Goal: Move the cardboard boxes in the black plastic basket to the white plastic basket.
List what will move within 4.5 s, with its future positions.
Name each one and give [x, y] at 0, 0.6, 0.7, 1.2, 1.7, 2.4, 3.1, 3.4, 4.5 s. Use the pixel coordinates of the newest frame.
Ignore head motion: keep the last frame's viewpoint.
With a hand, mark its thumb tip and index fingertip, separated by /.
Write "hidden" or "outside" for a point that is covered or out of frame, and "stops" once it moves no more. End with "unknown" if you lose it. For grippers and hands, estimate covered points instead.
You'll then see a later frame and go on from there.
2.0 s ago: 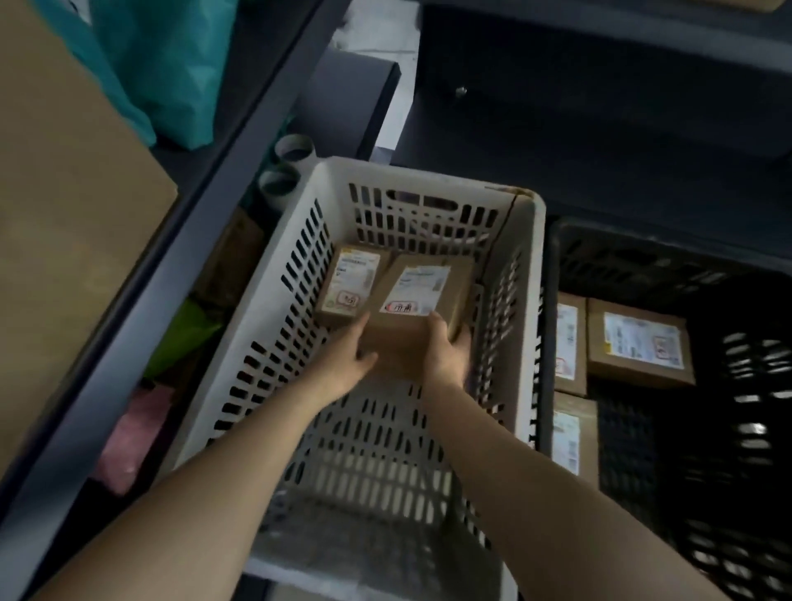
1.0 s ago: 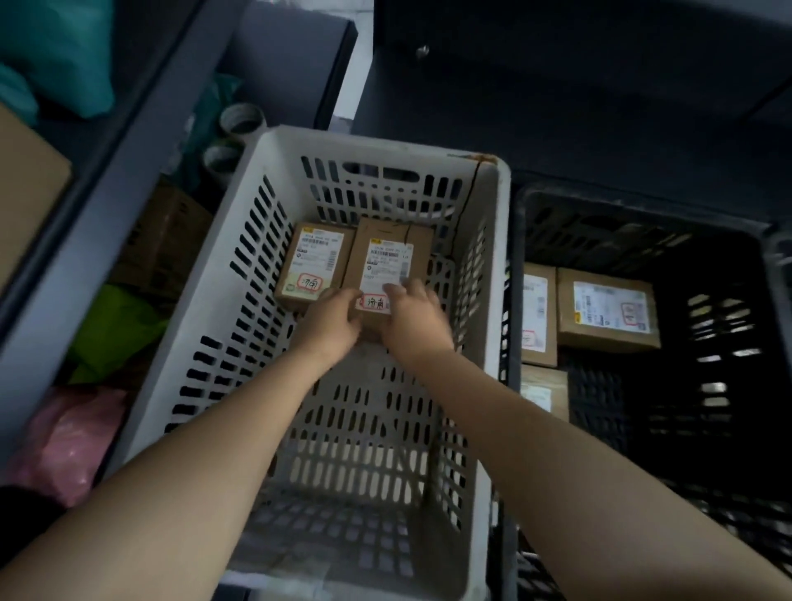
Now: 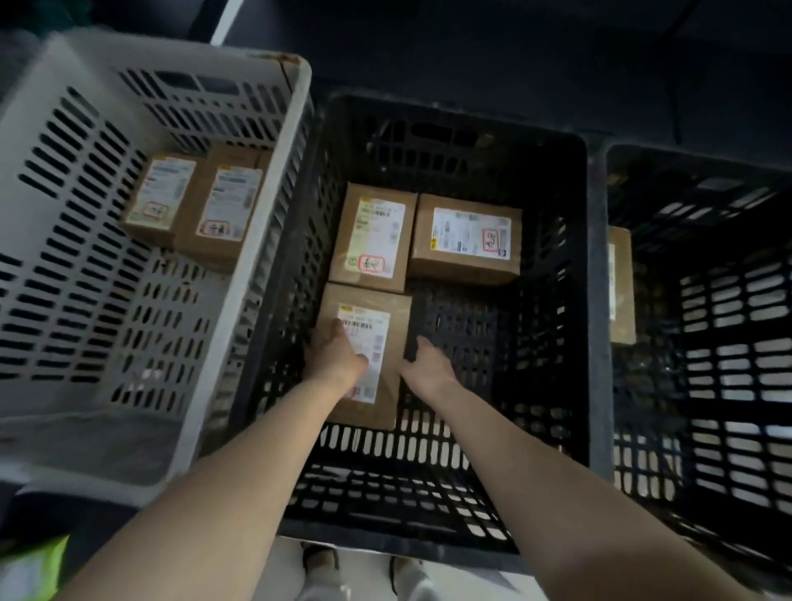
flat cardboard box with white label: [363, 356] [421, 373] [421, 372] [439, 355] [449, 354] [437, 355] [448, 343] [452, 329] [421, 371]
left hand: [359, 355]/[337, 320] [350, 338]/[357, 323] [359, 337]/[354, 306] [391, 333]/[384, 318] [385, 327]/[383, 332] [396, 344]/[375, 325] [404, 342]/[376, 329] [411, 338]/[382, 326] [382, 373]/[368, 335]
right hand: [398, 362]/[414, 338] [372, 406]/[409, 317] [374, 401]/[408, 315] [408, 392]/[393, 309] [422, 401]/[394, 314] [445, 359]/[508, 320] [468, 348]/[523, 321] [478, 329]/[530, 296] [444, 376]/[484, 359]

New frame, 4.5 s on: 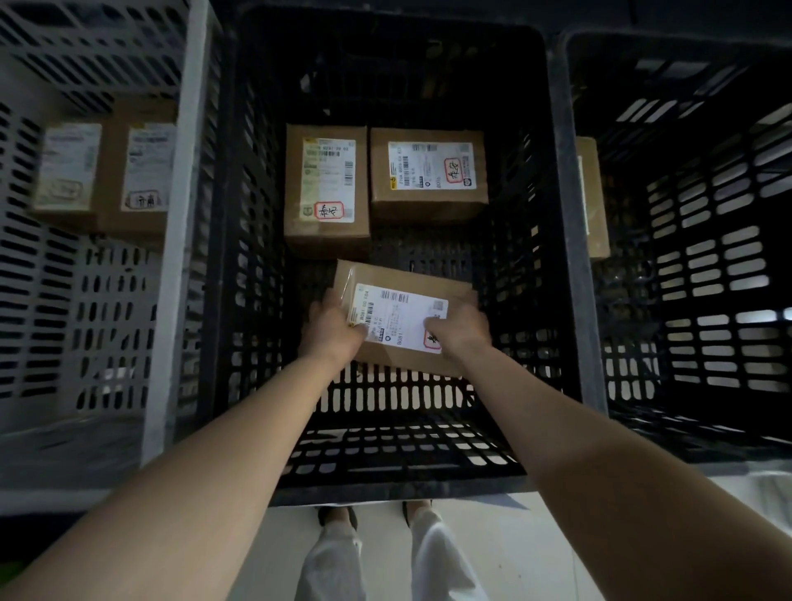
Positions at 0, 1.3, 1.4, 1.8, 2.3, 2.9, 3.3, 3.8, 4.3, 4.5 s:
wide cardboard box with white label: [140, 167] [140, 167] [140, 167] [140, 167] [140, 167] [140, 167] [147, 157] [161, 174] [116, 238] [106, 221]
flat cardboard box with white label: [401, 317] [336, 326] [331, 316] [333, 316] [294, 241] stops
left hand: [361, 326]/[339, 290] [362, 292]/[358, 247] [353, 292]/[352, 236] [350, 299]/[354, 256] [245, 179]/[253, 135] [53, 234]/[53, 200] [71, 229]/[69, 196] [77, 238]/[81, 211] [18, 219]/[70, 231] [44, 229]/[89, 251]
right hand: [425, 319]/[463, 295] [359, 358]/[363, 352] [349, 345]/[360, 337] [373, 321]/[377, 313] [287, 177]/[281, 146] [86, 192]/[104, 158] [68, 188]/[134, 128] [89, 192]/[154, 134] [42, 293]/[65, 201] [74, 289]/[45, 203]

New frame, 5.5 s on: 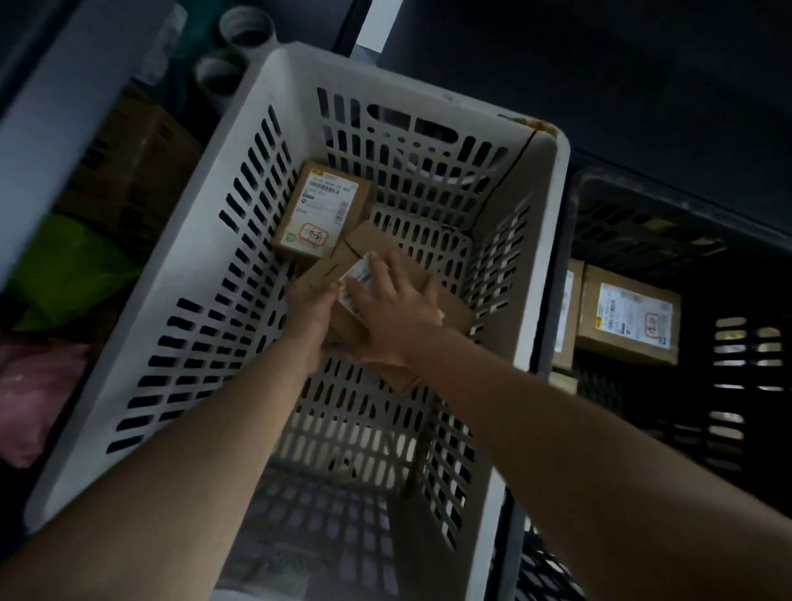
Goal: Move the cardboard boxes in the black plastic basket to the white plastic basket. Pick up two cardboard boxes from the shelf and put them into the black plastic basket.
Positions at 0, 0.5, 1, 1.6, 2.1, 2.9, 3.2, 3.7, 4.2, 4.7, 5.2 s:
wide cardboard box with white label: [381, 301] [385, 307] [407, 250] [421, 252] [427, 237] hidden hidden hidden hidden hidden hidden
left hand: [339, 280]/[325, 279] [355, 297]/[326, 272] [368, 272]/[333, 245] [372, 278]/[371, 244] [350, 266]/[350, 243] unknown
right hand: [340, 351]/[347, 270] [384, 324]/[454, 330] [410, 285]/[463, 240] [408, 285]/[406, 249] [404, 264]/[393, 239] unknown

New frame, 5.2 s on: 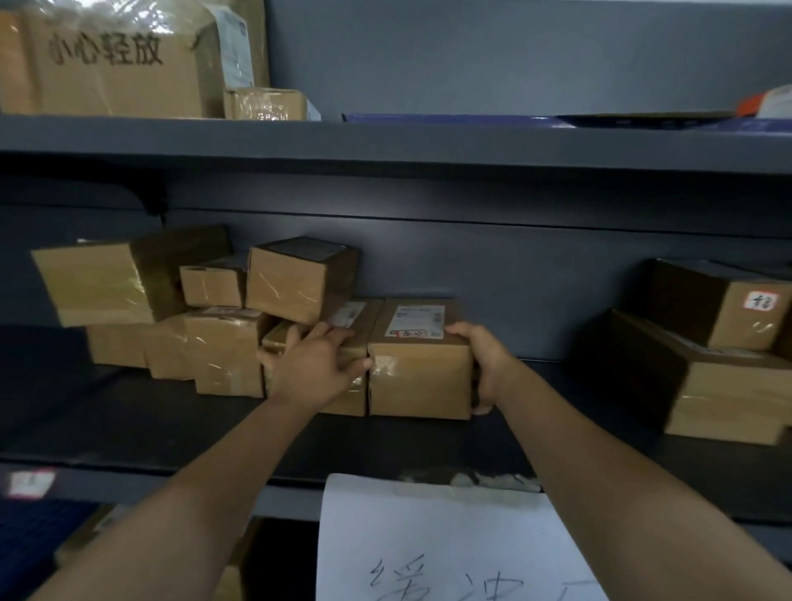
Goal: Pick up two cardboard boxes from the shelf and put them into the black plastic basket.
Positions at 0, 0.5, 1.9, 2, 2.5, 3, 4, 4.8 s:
cardboard box with scribbled yellowish label: [334, 359] [482, 388] outside outside hidden hidden hidden hidden
cardboard box with white label and red stamp: [421, 356] [582, 392] outside hidden hidden hidden hidden hidden
left hand: [370, 355]/[351, 326] [511, 366]/[501, 354] outside outside unknown
right hand: [441, 329]/[449, 359] [611, 359]/[617, 389] outside unknown

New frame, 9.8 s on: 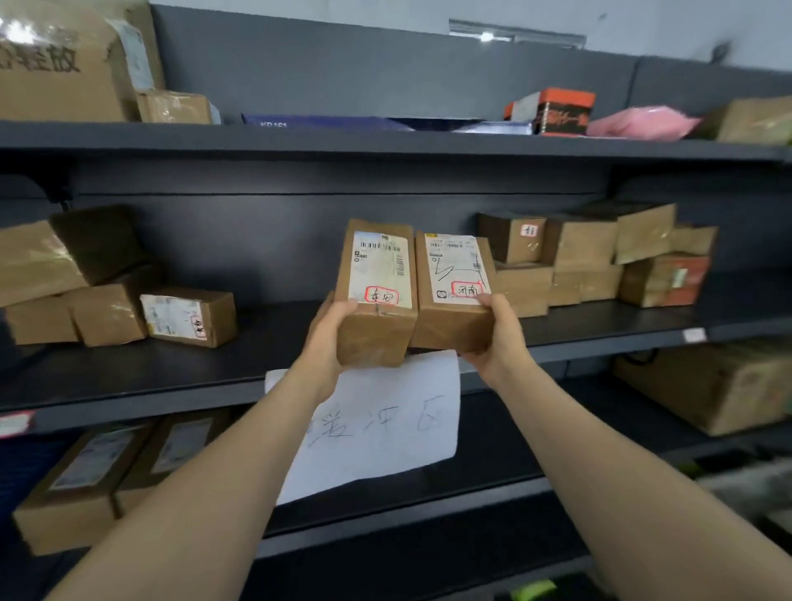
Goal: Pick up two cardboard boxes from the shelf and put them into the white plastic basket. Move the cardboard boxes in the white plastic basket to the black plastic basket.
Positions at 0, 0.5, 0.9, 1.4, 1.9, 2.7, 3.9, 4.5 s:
small cardboard box with scribbled label: [454, 289] outside outside outside outside [772, 556] stops
taped narrow cardboard box: [376, 291] [773, 342] outside outside outside outside outside outside
left hand: [355, 296]/[355, 290] [769, 351]/[720, 330] outside outside outside outside outside outside
right hand: [472, 297]/[476, 296] outside outside outside outside outside outside outside

